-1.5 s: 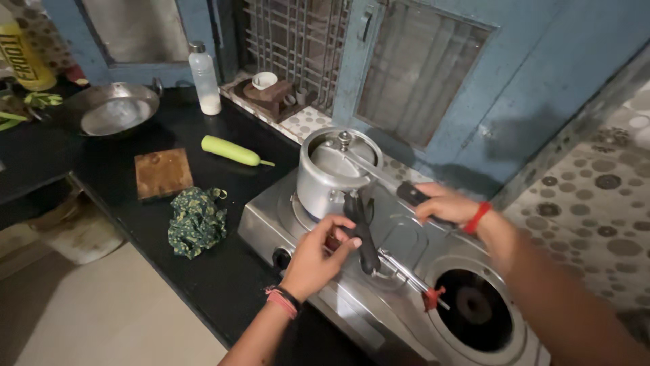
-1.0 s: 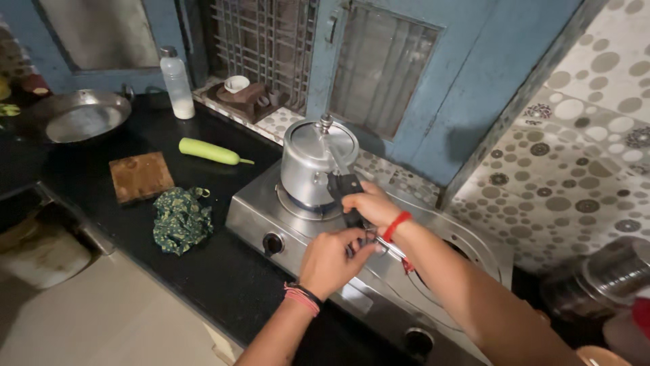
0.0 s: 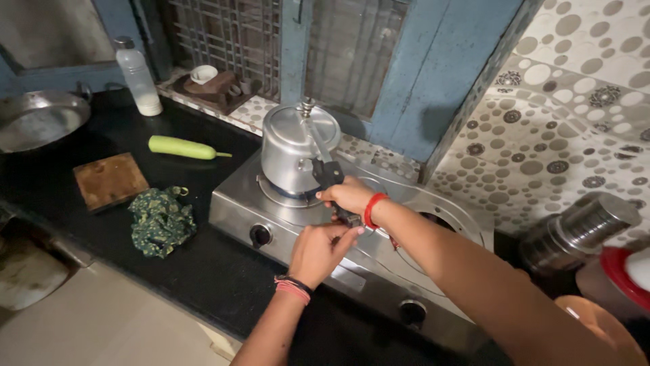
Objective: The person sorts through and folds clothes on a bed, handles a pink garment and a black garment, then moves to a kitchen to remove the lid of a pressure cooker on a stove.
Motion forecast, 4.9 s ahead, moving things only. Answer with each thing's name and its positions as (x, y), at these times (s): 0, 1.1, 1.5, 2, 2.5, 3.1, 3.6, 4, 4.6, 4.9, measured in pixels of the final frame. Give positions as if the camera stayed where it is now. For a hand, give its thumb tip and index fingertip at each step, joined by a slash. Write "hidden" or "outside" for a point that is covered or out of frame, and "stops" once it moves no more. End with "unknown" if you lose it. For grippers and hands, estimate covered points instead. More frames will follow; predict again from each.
left hand: (360, 232)/(350, 242) (309, 157)/(300, 175) (302, 122)/(286, 115) (309, 118)/(296, 97) (311, 113)/(299, 93) (316, 114)/(298, 92) (309, 114)/(300, 90) (309, 113)/(299, 89) (310, 114)/(302, 98) (322, 167)/(316, 163)

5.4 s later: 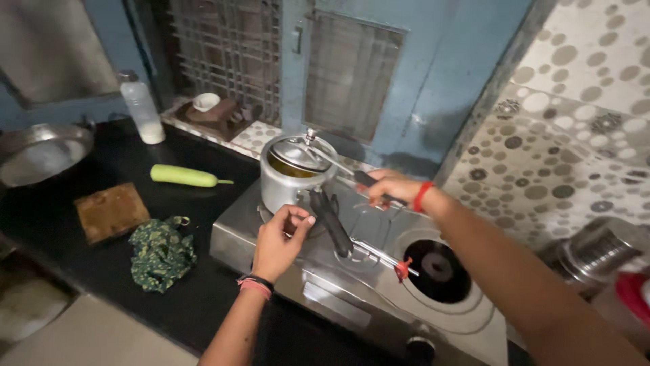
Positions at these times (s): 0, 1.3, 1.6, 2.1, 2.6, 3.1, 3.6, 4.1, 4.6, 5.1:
steel pressure cooker lid with black handle: (303, 155) (140, 213) (121, 224) (117, 224) (113, 222) (119, 226) (123, 227) (123, 223) (126, 228) (126, 228)
black rubber gasket ring: hidden (136, 215) (120, 226) (165, 254) (205, 278) (210, 283) (202, 264) (173, 240) (159, 239) (138, 233)
left hand: (310, 220)/(303, 216) (126, 216)/(132, 217) (94, 220)/(96, 222) (129, 249)/(128, 235) (156, 273)/(166, 258) (156, 281)/(176, 259) (142, 248)/(158, 241) (141, 239)/(159, 233) (105, 255)/(119, 246) (92, 249)/(94, 240)
right hand: (369, 198)/(360, 191) (201, 249)/(206, 230) (177, 265)/(181, 248) (179, 261)/(176, 262) (223, 266)/(222, 265) (233, 283)/(235, 280) (229, 266)/(228, 261) (198, 228)/(196, 224) (188, 227)/(188, 227) (171, 215)/(170, 214)

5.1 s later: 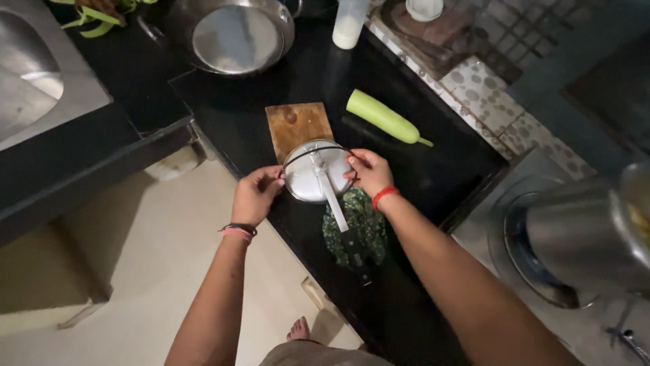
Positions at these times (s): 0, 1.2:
left hand: (281, 182)/(282, 171) (280, 167)/(278, 160)

